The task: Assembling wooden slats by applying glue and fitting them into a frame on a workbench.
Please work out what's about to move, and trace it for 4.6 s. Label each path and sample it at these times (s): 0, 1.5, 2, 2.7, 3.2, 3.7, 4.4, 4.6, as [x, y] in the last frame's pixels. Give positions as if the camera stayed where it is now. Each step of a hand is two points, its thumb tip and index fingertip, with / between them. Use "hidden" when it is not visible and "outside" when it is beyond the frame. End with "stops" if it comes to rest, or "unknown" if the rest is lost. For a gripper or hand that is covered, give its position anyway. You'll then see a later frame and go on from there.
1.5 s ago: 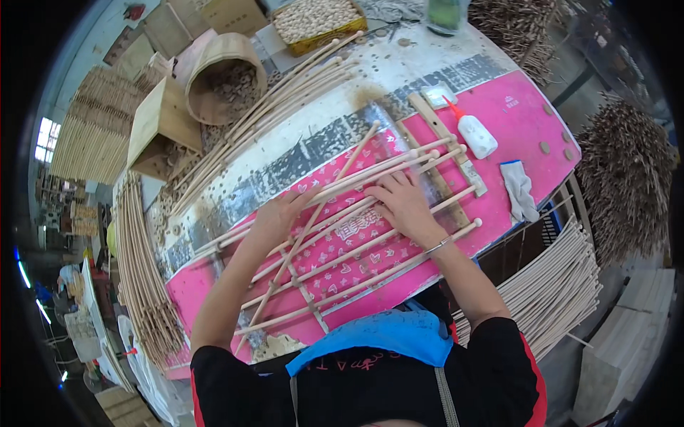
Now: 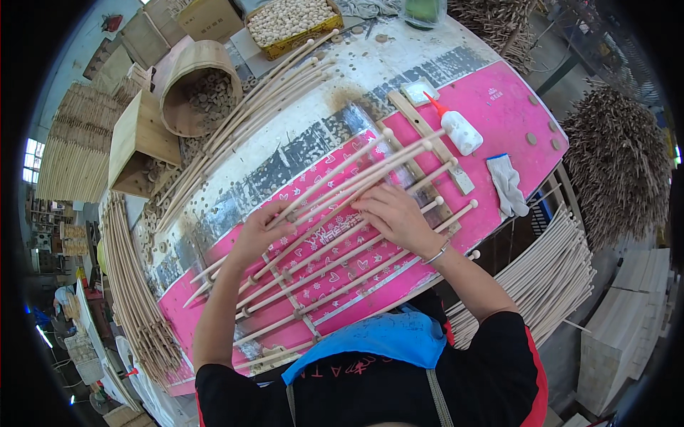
ball-tipped wooden rod: hidden [346, 278] [346, 275] [340, 281] [341, 278] [343, 277] [338, 255] [336, 248]
ball-tipped wooden rod: [294, 205] [286, 188] [303, 198] [309, 209] [304, 210] [309, 207] stops
ball-tipped wooden rod: [312, 211] [299, 205] [308, 203] [314, 217] [310, 216] [314, 213] stops
bunch of ball-tipped wooden rods: [331, 243] [329, 243] [330, 240] [324, 248] [319, 236] [323, 233] [326, 230] [328, 229]
left hand: [294, 229]/[295, 211] [285, 196]/[289, 179] [325, 194]/[329, 167] [324, 245]/[326, 207] [306, 239]/[311, 210] [311, 235]/[312, 209] [307, 242]/[312, 225] [310, 245]/[314, 227]
right hand: [364, 217]/[357, 205] [390, 188]/[387, 183] [414, 177]/[407, 167] [432, 196]/[430, 189] [438, 199]/[437, 189] [451, 182]/[449, 176] [454, 209]/[457, 198] [483, 240]/[484, 243]

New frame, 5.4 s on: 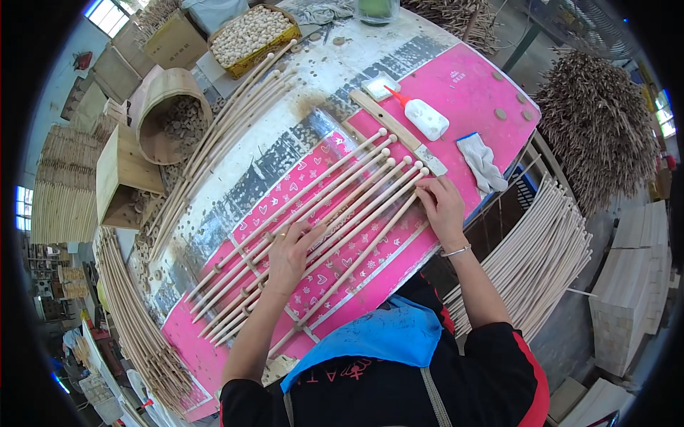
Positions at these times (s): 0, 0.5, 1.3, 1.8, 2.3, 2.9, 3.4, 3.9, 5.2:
ball-tipped wooden rod: [351, 269] [355, 255] [350, 262] [342, 275] stops
ball-tipped wooden rod: [283, 209] [283, 209] [274, 195] [277, 230] [287, 221] [287, 221] [287, 221] [287, 221] hidden
ball-tipped wooden rod: [292, 219] [293, 215] [282, 204] [282, 238] [292, 228] [292, 228] [292, 228] [292, 228] hidden
bunch of ball-tipped wooden rods: [315, 239] [313, 238] [307, 245] [296, 252] [305, 244] stops
few ball-tipped wooden rods: [216, 158] [216, 158] [216, 158] [216, 158] [217, 163] [253, 186] [275, 202] [272, 217] [284, 214]
few ball-tipped wooden rods: hidden hidden hidden [194, 145] [194, 145] [194, 145] [194, 145] [194, 145] [223, 185]
left hand: [308, 241]/[323, 227] [304, 225]/[314, 205] [282, 208]/[280, 188] [253, 182]/[244, 159] [221, 167]/[217, 154] [254, 196]/[257, 170] [279, 215]/[279, 188] [284, 210]/[292, 193] [204, 210]/[209, 186]
right hand: [419, 191]/[424, 187] [421, 175]/[423, 169] [412, 161]/[414, 159] [336, 202]/[327, 178] [337, 204]/[328, 184] [333, 204]/[327, 186] [334, 196]/[327, 169] [329, 195]/[320, 173] [326, 199]/[317, 177]

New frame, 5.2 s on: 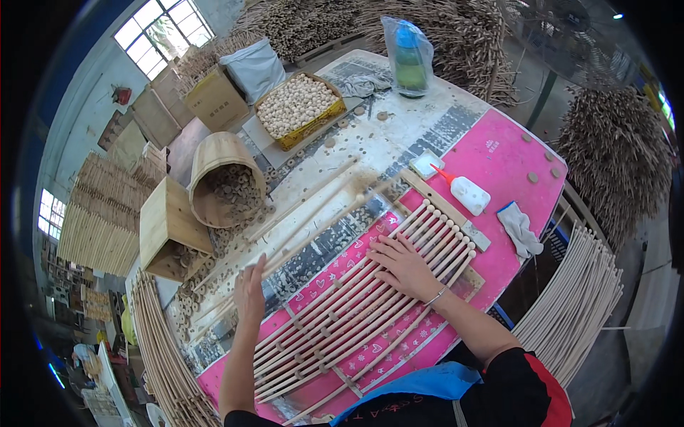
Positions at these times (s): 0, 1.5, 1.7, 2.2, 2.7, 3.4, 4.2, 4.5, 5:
ball-tipped wooden rod: [390, 348] [390, 348] [390, 348] [390, 348] [390, 348] [390, 348] [390, 348] [390, 348] [385, 326]
few ball-tipped wooden rods: [280, 259] [315, 257] [315, 259] [323, 265] [329, 274] [334, 270] [330, 271] [337, 269] [337, 269]
ball-tipped wooden rod: [273, 222] [273, 222] [273, 222] [273, 222] [273, 221] [311, 256] [306, 260] stops
left hand: [254, 277]/[261, 255] [310, 269]/[321, 245] [310, 269]/[321, 246] [325, 258]/[332, 238] [280, 227]/[277, 205] [312, 258]/[318, 242] [333, 258]/[316, 241] stops
right hand: [378, 275]/[369, 254] [381, 251]/[380, 231] [381, 250]/[380, 230] [382, 251]/[380, 231] [383, 251]/[382, 232] [381, 250]/[380, 230] [397, 233]/[394, 217] [404, 311]/[395, 280] [401, 317]/[389, 292]

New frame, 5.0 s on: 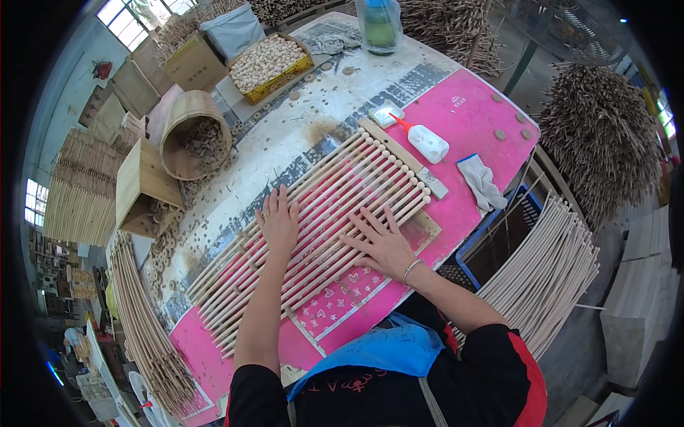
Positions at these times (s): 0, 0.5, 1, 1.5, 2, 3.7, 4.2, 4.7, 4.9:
white glue bottle with red nozzle: [426, 143] [426, 143] [424, 140] [401, 142] [384, 145] [394, 163] [401, 170] [406, 176] [414, 178]
right hand: [358, 263]/[344, 237] [377, 248]/[378, 243] [421, 153]/[437, 129] [404, 154]/[410, 131] [388, 154]/[391, 133] [397, 168]/[401, 150] [405, 174]/[409, 156] [409, 180]/[415, 162] [413, 184]/[419, 167]

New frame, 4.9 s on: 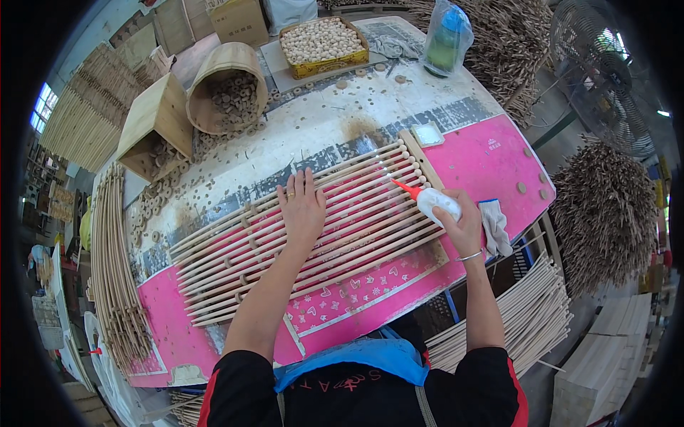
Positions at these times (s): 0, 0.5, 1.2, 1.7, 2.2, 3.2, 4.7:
white glue bottle with red nozzle: [437, 205] [441, 214] [440, 226] [446, 237] [448, 246] [454, 261] [476, 196]
right hand: [435, 210]/[444, 195] [440, 217]/[448, 204] [439, 232]/[448, 218] [443, 241]/[454, 227] [447, 249]/[457, 236] [451, 267]/[463, 254] [476, 199]/[486, 189]

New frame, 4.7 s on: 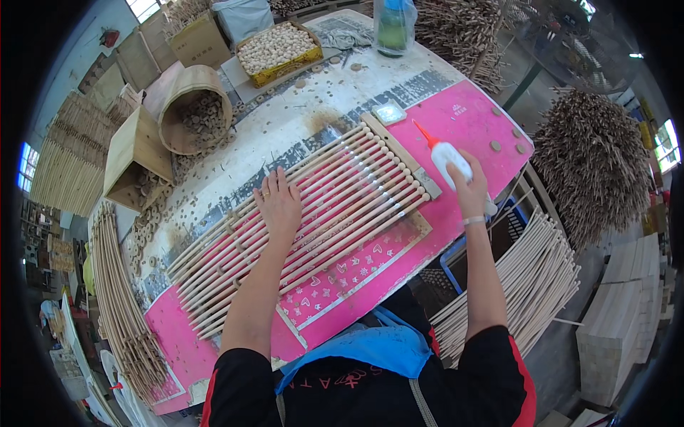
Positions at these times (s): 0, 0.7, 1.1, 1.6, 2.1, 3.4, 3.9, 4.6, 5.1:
white glue bottle with red nozzle: [449, 162] [422, 138] stops
ball-tipped wooden rod: [323, 266] [323, 266] [319, 266] [336, 278] [324, 282] [331, 285] [329, 281] [328, 277] [329, 271]
left hand: [291, 185]/[277, 169] [264, 193]/[252, 175] [280, 304]/[276, 291] [296, 324]/[293, 315] [281, 347]/[276, 335] [270, 330]/[268, 325] [278, 316]/[275, 311] [273, 300]/[269, 289] [262, 297]/[258, 291]
right hand: [449, 165]/[459, 154] [435, 161]/[434, 148] [356, 286]/[349, 279] [319, 316]/[309, 304] [326, 262]/[319, 255] [412, 227]/[400, 222] [411, 221]/[413, 228] [416, 225]/[419, 212] [381, 250]/[379, 242]

